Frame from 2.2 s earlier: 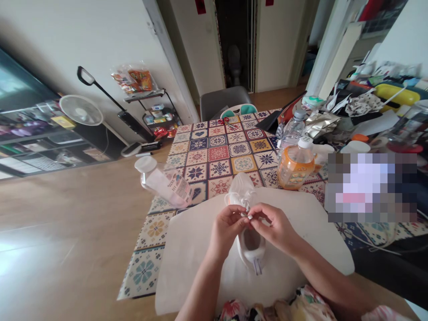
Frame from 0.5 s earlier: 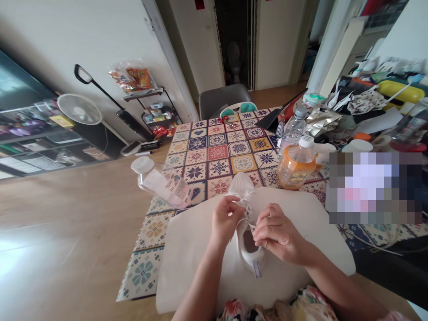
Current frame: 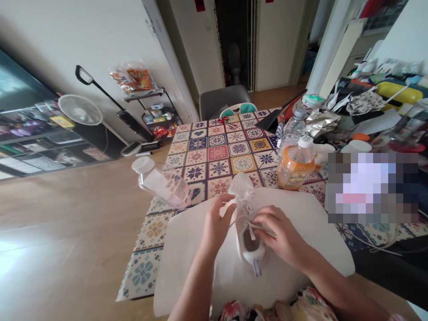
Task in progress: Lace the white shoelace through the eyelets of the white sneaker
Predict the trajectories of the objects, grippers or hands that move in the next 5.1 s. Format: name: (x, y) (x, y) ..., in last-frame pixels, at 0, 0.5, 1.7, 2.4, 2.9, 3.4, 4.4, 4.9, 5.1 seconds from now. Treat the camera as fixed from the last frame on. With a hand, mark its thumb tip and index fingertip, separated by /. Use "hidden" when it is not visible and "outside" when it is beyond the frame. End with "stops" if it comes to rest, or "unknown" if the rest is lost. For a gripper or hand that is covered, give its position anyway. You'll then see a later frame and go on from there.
white shoelace: (248, 221) (254, 237) (248, 219) (246, 220) (251, 225) (251, 222) (247, 217) stops
left hand: (233, 205)/(234, 200) (243, 228)/(246, 219) (252, 227)/(245, 230) (190, 224)/(197, 231) (258, 237)/(258, 237) (253, 238)/(260, 239) (205, 204)/(202, 212) (234, 226)/(234, 235) (229, 229)/(229, 235)
right hand: (257, 228)/(254, 228) (279, 306)/(282, 307) (254, 221)/(251, 223) (309, 192)/(303, 199) (260, 244)/(254, 244) (264, 232)/(258, 240) (296, 198)/(296, 213) (261, 222)/(266, 230) (267, 223)/(267, 228)

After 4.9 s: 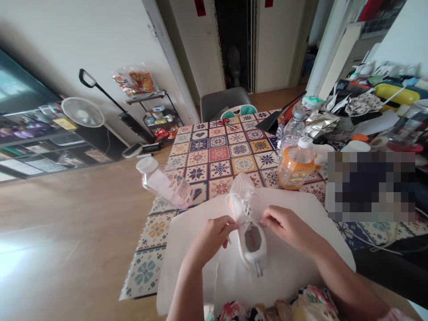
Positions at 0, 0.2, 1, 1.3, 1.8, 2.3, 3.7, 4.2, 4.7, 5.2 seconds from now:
left hand: (236, 225)/(236, 234) (230, 228)/(231, 234) (244, 217)/(242, 223) (252, 222)/(249, 219) (256, 220)/(250, 223) (252, 219)/(251, 218) (245, 225)/(243, 227) (246, 231)/(249, 222) (247, 229)/(250, 225) (251, 223)/(248, 229)
right hand: (262, 221)/(267, 229) (268, 222)/(268, 227) (260, 209)/(260, 218) (252, 216)/(252, 219) (255, 214)/(254, 219) (254, 221)/(250, 222) (255, 230)/(256, 229) (262, 228)/(262, 237) (258, 226)/(252, 223) (255, 223)/(253, 225)

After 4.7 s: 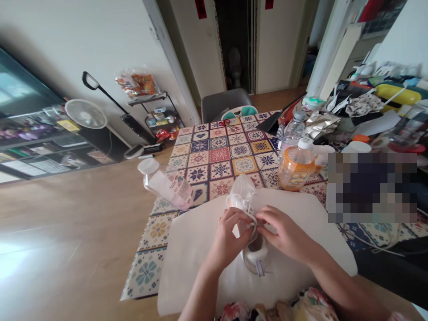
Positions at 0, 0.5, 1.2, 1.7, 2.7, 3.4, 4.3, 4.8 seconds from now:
left hand: (248, 230)/(251, 226) (251, 224)/(248, 230) (211, 230)/(217, 240) (260, 230)/(257, 234) (236, 214)/(235, 218) (227, 217)/(231, 225) (243, 220)/(242, 226) (256, 223)/(250, 217)
right hand: (258, 227)/(253, 224) (255, 224)/(253, 225) (299, 192)/(295, 200) (261, 233)/(257, 238) (264, 225)/(262, 228) (268, 215)/(276, 229) (259, 215)/(258, 219) (252, 222)/(250, 222)

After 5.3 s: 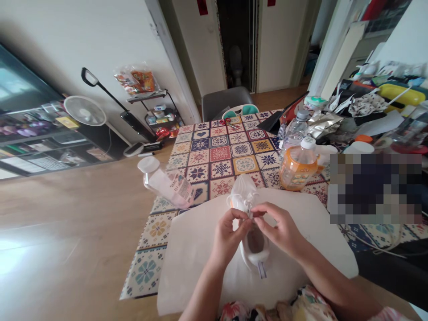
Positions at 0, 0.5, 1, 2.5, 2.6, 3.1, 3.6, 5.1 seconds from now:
white shoelace: (250, 215) (250, 213) (248, 211) (247, 220) (245, 219) (245, 226) (248, 220) (253, 228)
left hand: (249, 220)/(247, 220) (251, 218)/(250, 222) (249, 213)/(246, 222) (242, 224)/(243, 228) (244, 230)/(246, 229) (250, 232)/(250, 229) (253, 227)/(248, 231) (258, 236)/(251, 238)
right hand: (255, 220)/(251, 214) (255, 222)/(253, 228) (255, 223)/(247, 225) (253, 227)/(247, 219) (250, 224)/(244, 224) (259, 238)/(254, 228) (259, 220)/(256, 222) (261, 241)/(255, 245)

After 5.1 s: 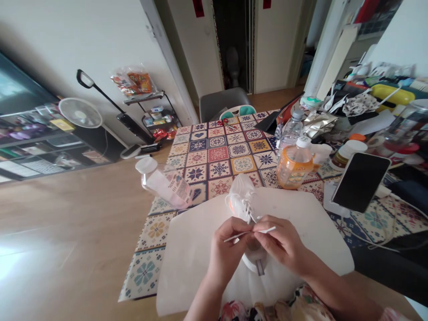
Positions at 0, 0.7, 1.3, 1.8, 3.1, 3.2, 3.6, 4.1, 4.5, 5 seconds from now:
white shoelace: (251, 226) (250, 226) (249, 219) (248, 219) (254, 220) (248, 215) (246, 220) (245, 217) (242, 214) (243, 213)
left hand: (256, 234)/(249, 236) (250, 234)/(251, 239) (207, 205)/(203, 212) (232, 223)/(232, 230) (244, 215)/(242, 215) (244, 216)/(242, 215) (241, 225)/(240, 221) (245, 227)/(244, 220) (246, 224)/(242, 214) (246, 221)/(241, 215)
right hand: (258, 238)/(253, 242) (257, 236)/(253, 236) (290, 196)/(293, 207) (264, 223)/(269, 231) (318, 236)/(328, 250) (313, 228)/(312, 230) (264, 238)/(268, 243) (245, 215)/(243, 213) (243, 217)/(242, 220) (247, 219)/(243, 214)

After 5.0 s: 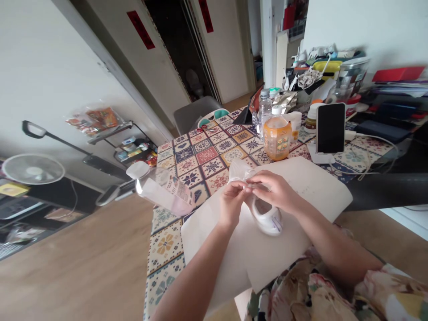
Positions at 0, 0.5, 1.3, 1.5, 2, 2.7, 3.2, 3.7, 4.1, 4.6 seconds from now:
white shoelace: (246, 185) (247, 185) (253, 192) (254, 190) (256, 193) (253, 195) (253, 187) (252, 187) (246, 188) (239, 190)
left hand: (252, 189)/(246, 188) (250, 186)/(246, 187) (245, 186)/(243, 189) (244, 185)/(241, 186) (258, 199)/(255, 194) (259, 198)/(254, 198) (234, 187)/(236, 194) (213, 198)/(216, 203) (210, 198)/(213, 204) (233, 208)/(234, 210)
right hand: (252, 189)/(247, 186) (250, 192)/(248, 188) (264, 203)/(266, 205) (262, 200)/(261, 198) (260, 196)/(265, 201) (261, 191)/(263, 194) (277, 174)/(278, 181) (302, 154)/(301, 164) (252, 177)/(260, 180) (249, 197)/(248, 190)

